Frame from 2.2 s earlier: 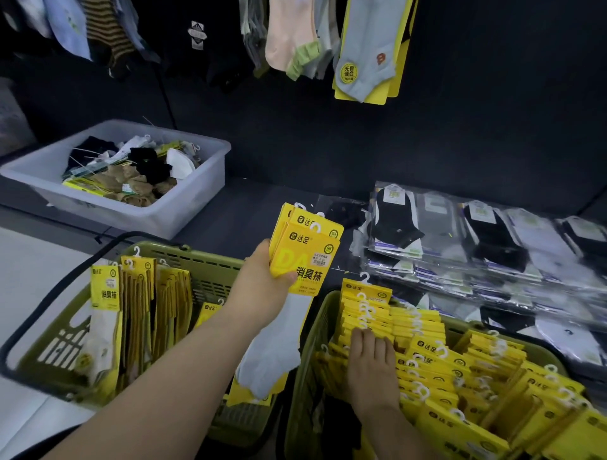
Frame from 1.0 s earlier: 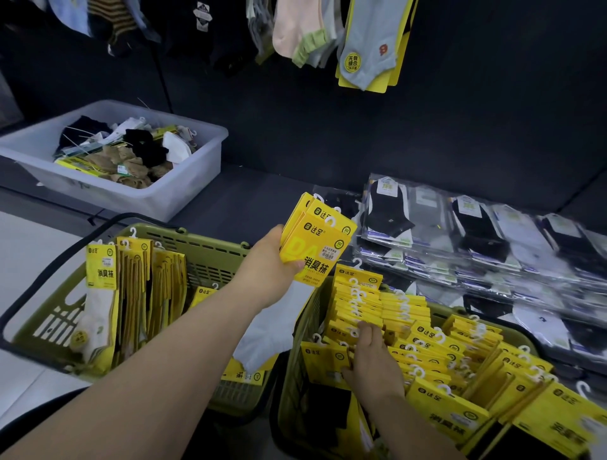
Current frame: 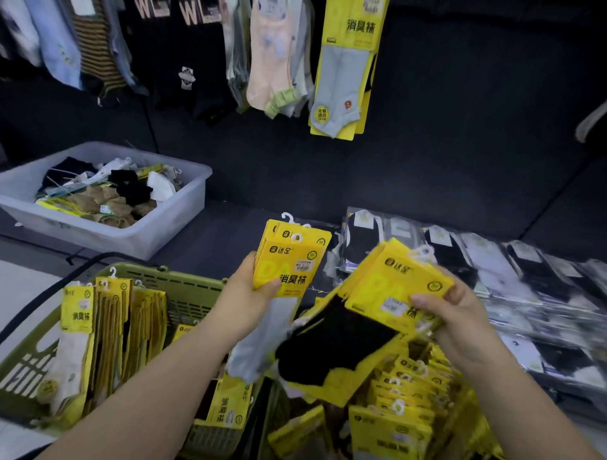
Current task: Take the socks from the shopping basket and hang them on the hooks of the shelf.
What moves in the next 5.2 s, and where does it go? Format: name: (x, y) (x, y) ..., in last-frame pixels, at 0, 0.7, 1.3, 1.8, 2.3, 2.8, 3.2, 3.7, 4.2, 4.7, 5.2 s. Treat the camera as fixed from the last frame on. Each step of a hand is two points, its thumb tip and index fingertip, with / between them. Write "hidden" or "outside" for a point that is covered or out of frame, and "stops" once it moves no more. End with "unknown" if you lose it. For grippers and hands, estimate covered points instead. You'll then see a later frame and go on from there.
pale blue socks on yellow card: (275, 305) (304, 277) hidden hidden hidden hidden hidden hidden hidden hidden hidden
plain black socks on yellow card: (356, 322) (345, 306) (315, 271) (333, 238) (348, 95) (341, 65) (341, 29) (341, 29) (341, 29) hidden hidden
lavender socks with blue motif on yellow card: hidden (312, 405) (316, 368) (284, 154) (234, 182) (250, 167) (277, 180) (315, 155) (340, 59) (331, 27) (331, 27)
black socks with yellow motif on yellow card: hidden hidden hidden hidden hidden hidden hidden (245, 130) (236, 134) (257, 148) (266, 120)
left hand: (279, 275)/(280, 260) (307, 251)/(317, 248) (324, 243)/(294, 219) (311, 184)/(295, 174) (219, 138)/(215, 131) (232, 142)/(226, 141) (263, 134)/(252, 128) (256, 141)/(245, 139) (235, 148)/(222, 139) (259, 145)/(249, 136) (265, 133)/(255, 124)
right hand: (408, 307)/(409, 270) (378, 244)/(371, 220) (327, 223)/(326, 209) (352, 163)/(361, 139) outside outside (273, 126)/(292, 102) (333, 93)/(332, 80) outside (277, 77)/(295, 76) (298, 94)/(302, 90)

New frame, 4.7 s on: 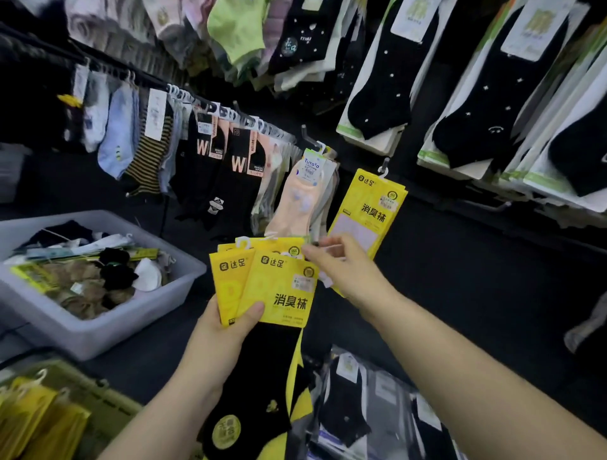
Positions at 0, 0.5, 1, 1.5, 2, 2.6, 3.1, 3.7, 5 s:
black socks with yellow motif on yellow card: (264, 359) (285, 351) (317, 301) (354, 235) (364, 191) (364, 191) (364, 191) hidden hidden
plain black socks on yellow card: hidden hidden (273, 251) (255, 300) (311, 311) (328, 319) (364, 263) (354, 232) hidden
white butterfly socks on yellow card: hidden hidden hidden hidden hidden hidden (298, 299) (288, 304) (348, 235)
left hand: (265, 303)/(256, 285) (274, 298)/(266, 279) (287, 251)/(285, 237) (260, 252)/(262, 246) (313, 254)/(314, 244) (320, 261)/(320, 251) (292, 248)/(292, 242) (288, 248)/(289, 243) (278, 242)/(286, 242)
right hand: (300, 245)/(316, 244) (316, 266)/(320, 266) (364, 210)/(360, 215) (390, 170)/(384, 169) (324, 211)/(337, 202) (350, 235)/(349, 215) (403, 181)/(397, 177) (367, 194)/(374, 191) (359, 194)/(372, 196)

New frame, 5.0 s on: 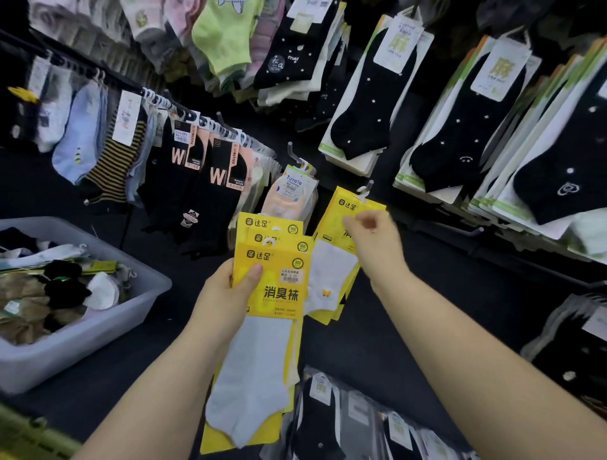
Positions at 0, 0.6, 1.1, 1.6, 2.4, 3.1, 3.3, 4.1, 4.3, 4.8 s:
pale blue socks on yellow card: (258, 346) (313, 347) (332, 311) (335, 254) (351, 225) hidden hidden hidden hidden hidden
white butterfly socks on yellow card: (334, 256) (348, 218) (348, 218) hidden hidden hidden hidden hidden hidden hidden
cream socks with green motif on yellow card: hidden (262, 333) (262, 326) (264, 330) (284, 335) (334, 266) (336, 257) hidden hidden hidden
black socks with yellow motif on yellow card: hidden (283, 225) (272, 223) (270, 230) (267, 260) (254, 307) (265, 315) (334, 271) (332, 257) (337, 260)
left hand: (259, 261)/(267, 261) (271, 264)/(280, 261) (260, 264)/(271, 260) (258, 265)/(266, 267) (288, 281)/(284, 271) (251, 266)/(262, 266) (261, 269)/(269, 270) (303, 300)/(298, 268) (291, 298)/(285, 267) (311, 312)/(320, 296)
right hand: (342, 214)/(354, 216) (333, 259)/(327, 250) (373, 224)/(365, 226) (374, 199)/(377, 192) (316, 256)/(317, 253) (371, 187)/(361, 186) (377, 203)/(379, 190) (376, 202)/(370, 203) (369, 193)/(362, 193) (361, 239)/(391, 227)

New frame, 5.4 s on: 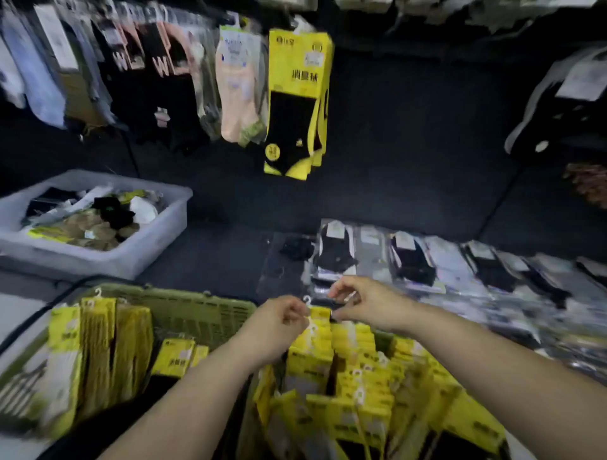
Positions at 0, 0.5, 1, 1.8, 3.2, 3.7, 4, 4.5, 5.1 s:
grey socks on yellow card: hidden (273, 400) (273, 413) (295, 334) (296, 255) (308, 263) (303, 258) (281, 228) (259, 188)
black socks with yellow motif on yellow card: hidden hidden (301, 409) (301, 409) (287, 332) (286, 339) (288, 331) (271, 300) (250, 287)
black socks with yellow motif on yellow card: hidden hidden hidden (341, 429) (341, 429) (339, 445) (337, 448) (313, 326) (315, 289)
left hand: (307, 317)/(310, 316) (272, 330)/(275, 328) (267, 347)/(270, 337) (286, 341)/(287, 331) (289, 297)/(287, 286) (291, 304)/(290, 289) (288, 301)/(288, 287) (286, 261)/(295, 266) (299, 240)/(279, 225)
right hand: (330, 317)/(327, 300) (271, 404)/(282, 357) (270, 385)/(264, 375) (300, 309)/(306, 292) (343, 414)/(370, 361) (334, 429)/(357, 384) (332, 439)/(348, 397) (328, 274)/(339, 253) (323, 226)/(332, 195)

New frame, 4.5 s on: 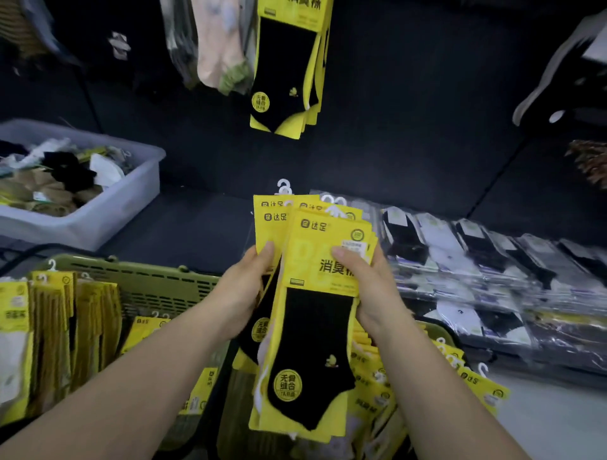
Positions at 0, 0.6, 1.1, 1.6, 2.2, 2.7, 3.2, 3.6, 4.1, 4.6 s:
grey socks on yellow card: (272, 202) (248, 149) (195, 66) (123, 59) (153, 43) (138, 42) (129, 50) (143, 46) (145, 50) (160, 45)
black socks with yellow motif on yellow card: (264, 289) (242, 278) (170, 155) (145, 148) (112, 138) (137, 146) (118, 147) (116, 148) (121, 156) (139, 148)
black socks with yellow motif on yellow card: (315, 321) (320, 277) (278, 159) (292, 47) outside outside outside outside hidden hidden
white butterfly socks on yellow card: hidden hidden (169, 63) (155, 134) (127, 72) outside outside outside outside outside
cream socks with green motif on yellow card: hidden hidden hidden hidden hidden (223, 177) (205, 178) (213, 181) (219, 185) (245, 180)
left hand: (277, 241)/(286, 246) (298, 216)/(270, 198) (239, 133)/(224, 128) (184, 129)/(158, 119) (210, 103)/(194, 108) (197, 110)/(181, 107) (189, 120)/(166, 113) (195, 119)/(177, 110) (197, 117)/(182, 113) (217, 124)/(200, 113)
right hand: (328, 256)/(339, 233) (325, 200)/(337, 162) (306, 37)/(295, 35) outside (209, 93)/(227, 80) outside outside outside (296, 58)/(317, 34) (237, 113)/(237, 77)

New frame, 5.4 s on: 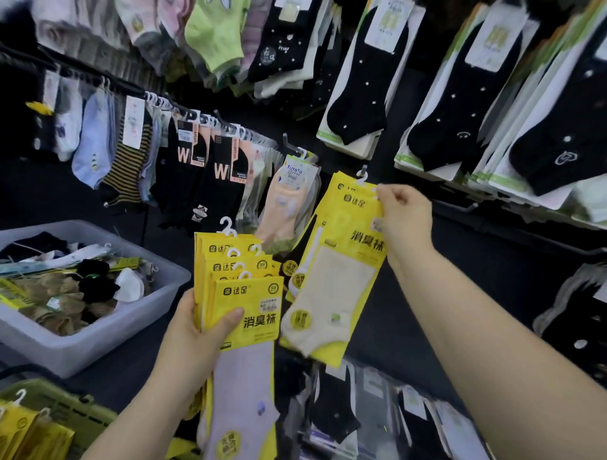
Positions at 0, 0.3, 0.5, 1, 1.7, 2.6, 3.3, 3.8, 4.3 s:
grey socks on yellow card: (223, 243) (216, 246) (224, 250) (232, 245) (204, 241) (251, 248) (235, 246) (214, 245) (252, 244)
black socks with yellow motif on yellow card: (194, 403) (194, 406) (193, 408) (203, 414) hidden (222, 417) hidden hidden hidden
cream socks with green motif on yellow card: (337, 275) (332, 247) (333, 245) (336, 234) (336, 234) hidden hidden hidden hidden
lavender socks with blue motif on yellow card: (243, 370) (236, 370) (247, 374) (264, 386) (341, 250) (337, 224) (337, 224) (337, 224) hidden
pale pink socks on yellow card: hidden hidden hidden hidden (216, 363) (280, 372) (296, 339) (334, 251) (342, 230)
cream socks with green motif on yellow card: hidden hidden hidden hidden hidden hidden (242, 336) (225, 352) (270, 362)
left hand: (241, 309)/(226, 288) (233, 312)/(219, 293) (241, 310)/(229, 292) (251, 312)/(240, 288) (223, 305)/(209, 290) (265, 314)/(256, 292) (239, 307)/(238, 298) (219, 302)/(215, 293) (264, 307)/(259, 290)
right hand: (377, 186)/(372, 193) (365, 172)/(354, 174) (373, 193)/(378, 180) (271, 288)/(286, 278) (371, 169)/(359, 171) (283, 296)/(295, 267) (338, 240)/(331, 241) (367, 171)/(364, 170) (279, 272)/(311, 259)

